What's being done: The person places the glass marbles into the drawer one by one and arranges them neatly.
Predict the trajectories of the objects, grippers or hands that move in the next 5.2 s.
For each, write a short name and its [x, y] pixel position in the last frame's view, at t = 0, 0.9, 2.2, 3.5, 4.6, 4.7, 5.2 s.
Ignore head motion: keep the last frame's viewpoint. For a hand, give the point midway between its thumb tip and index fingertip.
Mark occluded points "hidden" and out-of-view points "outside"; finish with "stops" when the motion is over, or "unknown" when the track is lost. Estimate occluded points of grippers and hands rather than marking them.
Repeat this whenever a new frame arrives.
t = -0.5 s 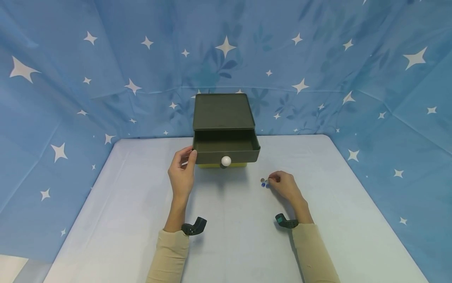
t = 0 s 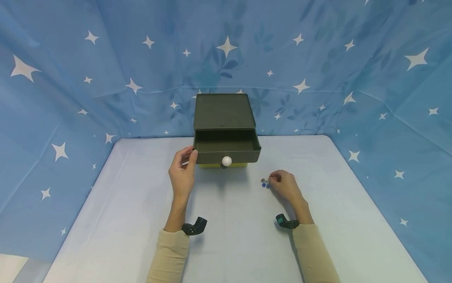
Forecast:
small dark glass marble: [270, 178] [272, 165] hidden hidden hidden hidden hidden
right hand: [275, 178] [276, 164] [264, 148] [263, 150] [272, 158] [272, 158] [270, 162]

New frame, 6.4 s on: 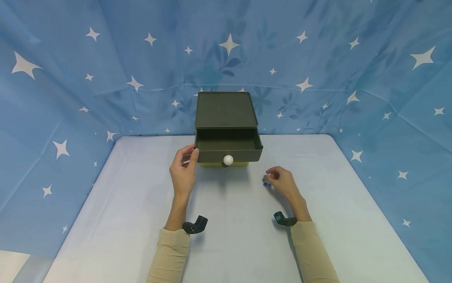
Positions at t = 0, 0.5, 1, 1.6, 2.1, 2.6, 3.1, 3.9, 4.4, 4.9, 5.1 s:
amber glass marble: [264, 180] [264, 179] [264, 179] [265, 174] [267, 169] [268, 164] [269, 159] hidden hidden hidden hidden
right hand: [270, 176] [269, 179] [269, 179] [269, 175] [271, 169] [272, 163] [273, 159] [265, 148] [263, 148] [265, 149] [267, 149]

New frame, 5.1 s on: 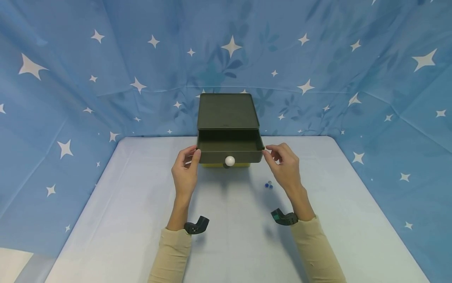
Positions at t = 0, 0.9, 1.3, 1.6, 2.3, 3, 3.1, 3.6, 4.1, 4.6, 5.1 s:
right hand: [269, 150] [275, 158] [276, 163] [276, 165] [276, 171] [275, 177] stops

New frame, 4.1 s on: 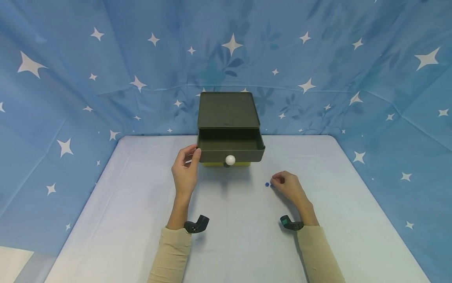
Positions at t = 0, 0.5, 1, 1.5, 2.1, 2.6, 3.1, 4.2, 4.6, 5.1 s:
pale clear glass marble: [272, 181] [272, 181] [272, 177] [272, 173] [272, 169] [272, 165] [272, 161] hidden hidden hidden
right hand: [277, 181] [277, 180] [277, 178] [276, 173] [276, 169] [277, 165] [277, 160] [266, 148] stops

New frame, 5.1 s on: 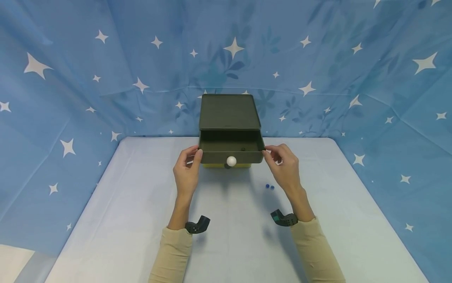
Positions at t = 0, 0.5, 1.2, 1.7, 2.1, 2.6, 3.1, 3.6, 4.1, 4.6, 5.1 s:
right hand: [269, 151] [274, 154] [277, 161] [277, 165] [276, 168] [274, 171] [274, 174] [273, 176] [273, 180] [272, 184] [272, 187]

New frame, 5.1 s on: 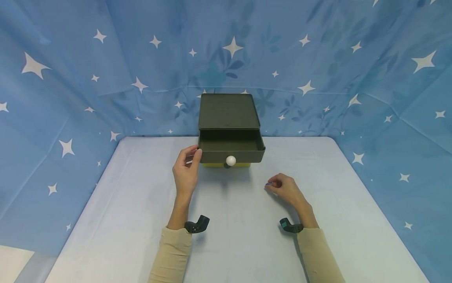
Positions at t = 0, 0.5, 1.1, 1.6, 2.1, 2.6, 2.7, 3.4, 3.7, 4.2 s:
dark blue glass marble: [268, 185] [268, 185] [267, 184] [267, 178] [267, 176] [268, 174] [268, 173] [268, 167] [269, 163] [267, 154]
right hand: [272, 186] [272, 187] [272, 186] [272, 181] [272, 177] [272, 175] [272, 175] [273, 169] [274, 164] [271, 155]

